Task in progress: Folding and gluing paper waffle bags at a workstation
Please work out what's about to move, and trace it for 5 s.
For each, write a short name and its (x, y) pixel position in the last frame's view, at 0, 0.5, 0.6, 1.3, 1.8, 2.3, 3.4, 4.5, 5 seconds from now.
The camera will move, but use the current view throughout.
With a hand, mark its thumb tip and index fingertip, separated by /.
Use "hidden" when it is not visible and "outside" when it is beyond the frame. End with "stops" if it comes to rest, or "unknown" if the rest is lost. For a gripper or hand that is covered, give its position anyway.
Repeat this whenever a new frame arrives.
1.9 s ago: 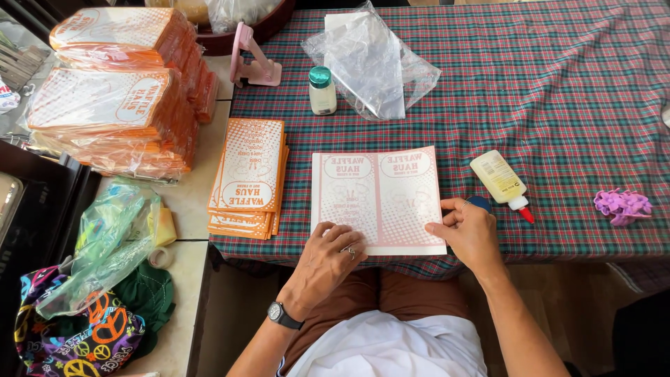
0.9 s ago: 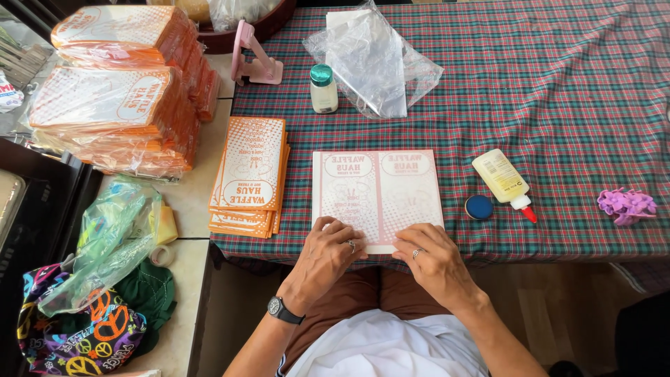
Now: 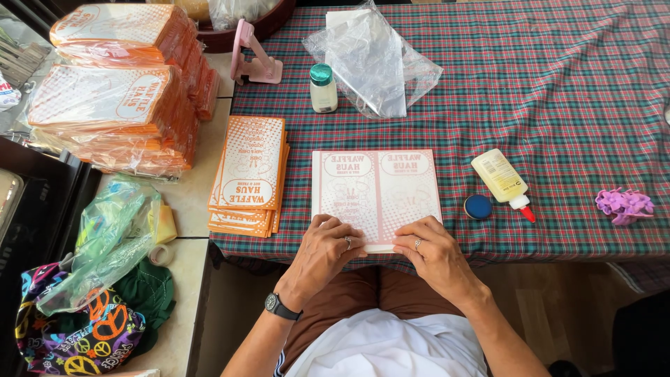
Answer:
left hand: (370, 252)/(356, 251) (366, 246)/(361, 244) (368, 253)/(361, 247) (366, 247)/(360, 243) (367, 245)/(364, 244) (375, 258)/(363, 245) (323, 250)/(315, 247) (322, 239)/(315, 242) (320, 239)/(315, 231)
right hand: (395, 247)/(393, 246) (392, 250)/(394, 248) (392, 250)/(394, 248) (390, 252)/(394, 247) (383, 251)/(386, 244) (374, 248)/(375, 249) (371, 241)/(375, 247) (375, 240)/(380, 239) (379, 240)/(381, 237)

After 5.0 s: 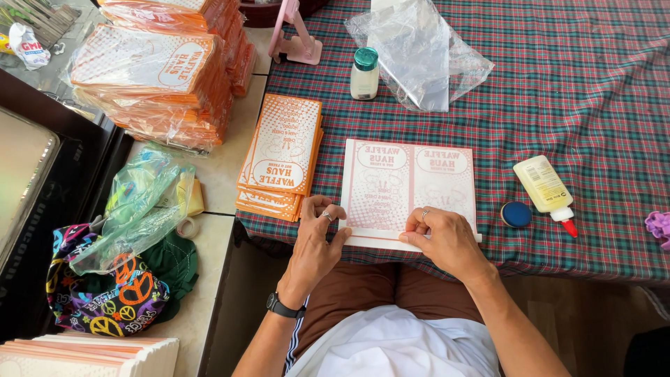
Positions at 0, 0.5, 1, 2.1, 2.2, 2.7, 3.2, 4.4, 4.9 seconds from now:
round blue lid: (516, 214) (516, 214) (516, 214) (516, 214) (516, 214) (516, 214) (516, 214) (516, 214) (474, 227)
left hand: (347, 229)/(343, 220) (334, 233)/(357, 234) (351, 259)/(356, 230) (373, 267)/(400, 240) (372, 265)/(404, 240) (368, 261)/(406, 237) stops
right hand: (407, 237)/(410, 234) (408, 237)/(411, 235) (402, 240)/(413, 236) (423, 244)/(428, 238) (424, 240)/(430, 238) (440, 246)/(443, 242) (441, 243)/(446, 240) (479, 249)/(469, 231) (462, 239)/(467, 223)

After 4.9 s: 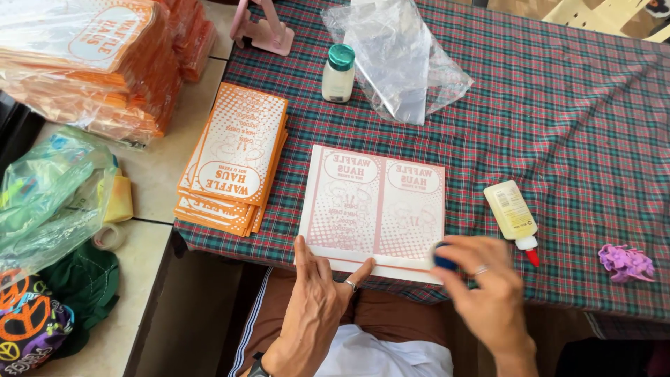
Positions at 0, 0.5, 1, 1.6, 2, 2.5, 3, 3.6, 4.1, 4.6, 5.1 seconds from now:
round blue lid: (445, 256) (437, 273) (420, 270) (392, 266) (359, 258) (334, 255) (326, 253) (345, 265) (282, 240) hidden hidden
left hand: (334, 285)/(376, 257) (338, 286)/(376, 259) (340, 288)/(376, 260) (340, 288)/(372, 259) (324, 287)/(332, 254) (319, 287)/(321, 241) (325, 293)/(329, 250) (360, 279)/(345, 263) (293, 249)/(281, 237) (287, 246)/(283, 234) (308, 256)/(308, 255)
right hand: (431, 267)/(439, 251) (422, 282)/(427, 266) (406, 280)/(410, 264) (381, 282)/(383, 260) (347, 275)/(359, 243) (326, 278)/(350, 230) (320, 270)/(338, 222) (368, 270)/(361, 267) (365, 275)/(362, 265) stops

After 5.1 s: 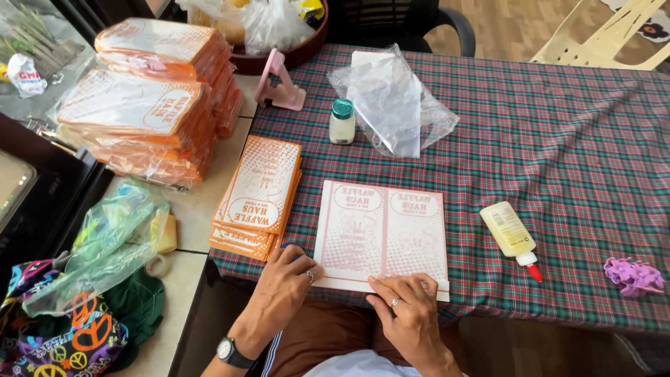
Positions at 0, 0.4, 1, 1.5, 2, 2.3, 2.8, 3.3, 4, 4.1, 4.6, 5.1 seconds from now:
left hand: (319, 274)/(319, 275) (322, 277)/(310, 284) (327, 265)/(319, 272) (322, 283)/(343, 256) (331, 273)/(343, 260) (361, 287)/(365, 277) (374, 292)/(366, 308) (364, 290)/(369, 297) (410, 282)/(406, 288) (411, 282)/(404, 287) (414, 280)/(400, 281) (412, 283)/(398, 281)
right hand: (368, 294)/(369, 281) (368, 295)/(369, 283) (361, 284)/(370, 280) (386, 271)/(377, 287) (413, 273)/(413, 270) (427, 261)/(417, 250) (424, 293)/(427, 287) (424, 292)/(428, 291) (424, 301)/(422, 279) (431, 298)/(430, 282) (432, 283)/(434, 286) (430, 284)/(433, 286)

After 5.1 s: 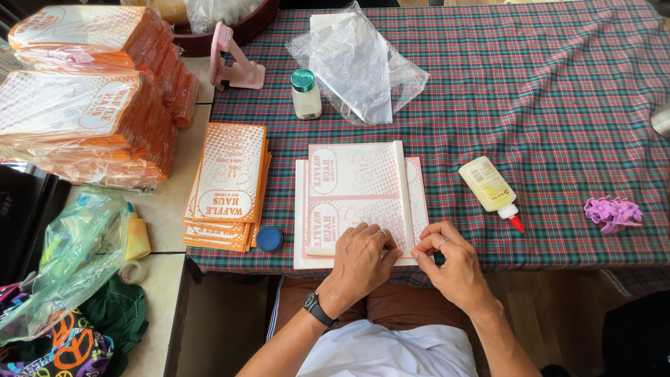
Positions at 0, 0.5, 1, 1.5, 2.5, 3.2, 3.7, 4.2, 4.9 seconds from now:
left hand: (400, 250)/(385, 251) (398, 252)/(388, 242) (395, 251)/(389, 232) (392, 258)/(382, 240) (320, 252)/(304, 253) (318, 251)/(302, 255) (313, 253)/(303, 246) (293, 262)/(324, 258) (295, 243)/(286, 228)
right hand: (415, 250)/(419, 252) (414, 250)/(419, 251) (419, 269)/(408, 264) (398, 282)/(395, 261) (384, 282)/(380, 259) (387, 278)/(379, 258) (391, 275)/(379, 257) (392, 276)/(379, 258) (396, 275)/(373, 260)

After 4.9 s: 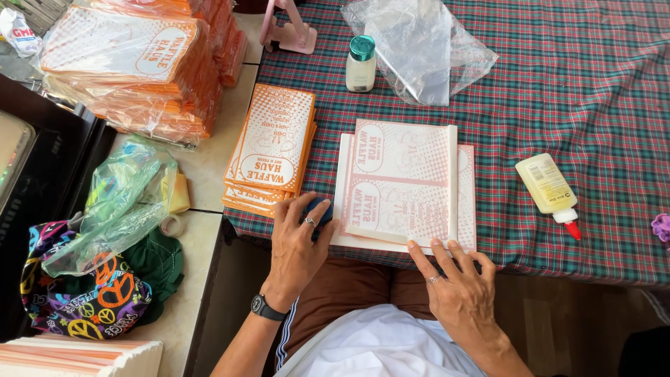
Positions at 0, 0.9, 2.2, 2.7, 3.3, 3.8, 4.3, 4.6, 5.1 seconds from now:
round blue lid: (319, 210) (331, 229) (413, 245) (383, 236) (353, 227) (423, 242) (486, 245) (450, 249) (466, 237)
left hand: (334, 218)/(327, 202) (335, 243)/(347, 222) (417, 254)/(429, 238) (395, 254)/(399, 236) (358, 239)/(363, 219) (401, 263)/(396, 235) (393, 253)/(393, 234) (393, 253)/(393, 234) (422, 269)/(426, 255)
right hand: (433, 264)/(412, 246) (443, 265)/(413, 246) (470, 274)/(443, 242) (469, 270)/(449, 235) (457, 264)/(445, 235) (411, 264)/(423, 240) (473, 254)/(485, 248) (440, 259)/(440, 240) (457, 247)/(460, 227)

